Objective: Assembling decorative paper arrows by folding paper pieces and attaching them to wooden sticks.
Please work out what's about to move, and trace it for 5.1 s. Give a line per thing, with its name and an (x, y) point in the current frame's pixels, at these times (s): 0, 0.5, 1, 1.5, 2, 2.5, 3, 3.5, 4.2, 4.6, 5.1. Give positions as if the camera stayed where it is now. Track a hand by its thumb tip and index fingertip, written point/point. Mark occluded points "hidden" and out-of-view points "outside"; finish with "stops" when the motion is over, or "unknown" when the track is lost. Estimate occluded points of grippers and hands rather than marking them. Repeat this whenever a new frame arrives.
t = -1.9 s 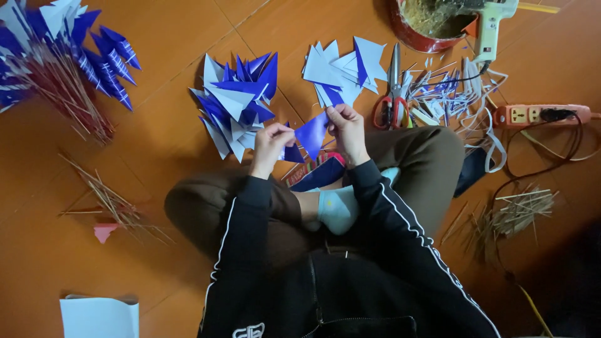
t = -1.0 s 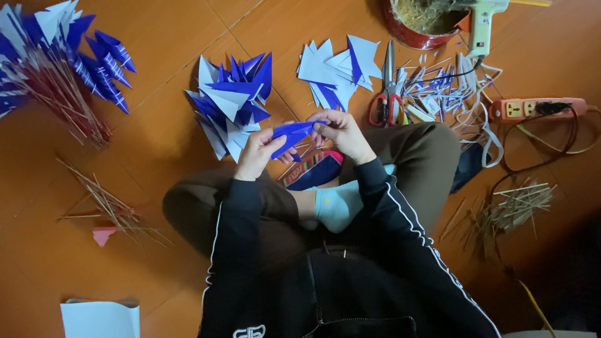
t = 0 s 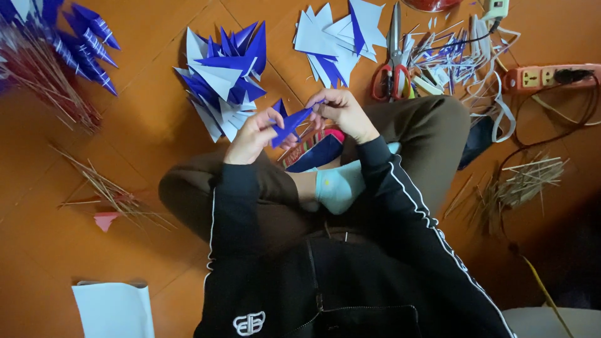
blue folded paper triangle: (291, 125) (291, 142) (293, 133) (293, 133) (297, 133) (295, 131) (313, 117) (307, 118) (279, 106) (283, 101) (296, 83)
white folded paper triangle: hidden hidden hidden hidden hidden hidden hidden hidden hidden (279, 84) (263, 93)
left hand: (286, 135)/(288, 127) (303, 130)/(300, 123) (302, 129)/(302, 124) (300, 123)/(302, 137) (302, 126)/(303, 141) (297, 119)/(296, 110) (301, 128)/(303, 129) (302, 123)/(302, 122) (278, 96)/(278, 94) (277, 99)/(279, 96) (256, 97)/(258, 91)
right hand: (316, 107)/(309, 105) (308, 119)/(300, 121) (293, 112)/(296, 116) (297, 106)/(301, 109) (320, 90)/(322, 93) (293, 109)/(298, 113) (326, 83)/(327, 91) (327, 81)/(329, 86) (287, 119)/(282, 106) (287, 113)/(293, 118) (310, 95)/(306, 102)

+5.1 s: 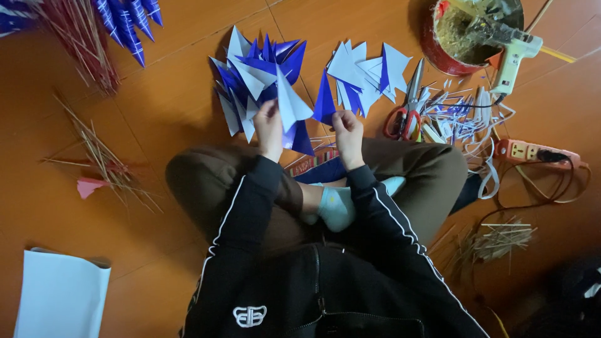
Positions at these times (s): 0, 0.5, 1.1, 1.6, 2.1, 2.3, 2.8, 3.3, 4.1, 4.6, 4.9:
blue and white paper triangle: (300, 139) (293, 132) (310, 118) (308, 106) (313, 126) (312, 132) (315, 132) (311, 139) stops
white folded paper triangle: (290, 101) (264, 89) hidden hidden hidden hidden hidden hidden hidden hidden hidden
left hand: (283, 103)/(286, 98) (257, 93)/(258, 87) (299, 119)/(300, 116) (301, 105)/(298, 121) (301, 116)/(301, 121) (290, 124)/(304, 119) (289, 129)/(305, 125) (313, 126)/(314, 123) stops
right hand: (334, 115)/(329, 120) (304, 140)/(303, 136) (338, 109)/(328, 104) (327, 113)/(328, 111) (333, 116)/(334, 113) (336, 117)/(336, 116) (337, 118)/(337, 118) (330, 120)/(326, 123) (315, 122)/(319, 128) (320, 119)/(322, 123) (318, 119)/(320, 121)

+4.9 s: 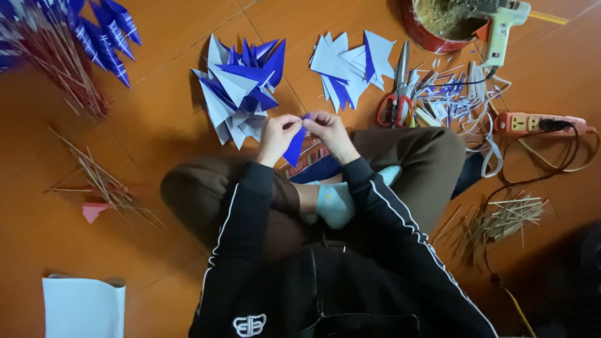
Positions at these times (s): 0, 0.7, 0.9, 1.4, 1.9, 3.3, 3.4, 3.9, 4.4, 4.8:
blue and white paper triangle: (296, 145) (302, 119) (296, 117) (302, 136) (295, 132) (304, 128) (306, 126) (298, 139) (317, 128) (309, 138)
left hand: (301, 123)/(301, 123) (292, 112)/(289, 100) (292, 116)/(292, 113) (298, 144)/(306, 132) (304, 128)/(305, 125) (307, 129)/(306, 143) (307, 130)/(305, 145) (302, 124)/(299, 129) (305, 137)/(306, 137) (306, 136)/(305, 134)
right hand: (306, 118)/(308, 120) (326, 104)/(328, 105) (316, 115)/(318, 112) (324, 123)/(321, 121) (312, 118)/(305, 110) (312, 111)/(314, 114) (318, 110)/(320, 110) (300, 118)/(305, 124) (333, 96)/(335, 103) (322, 105)/(325, 109)

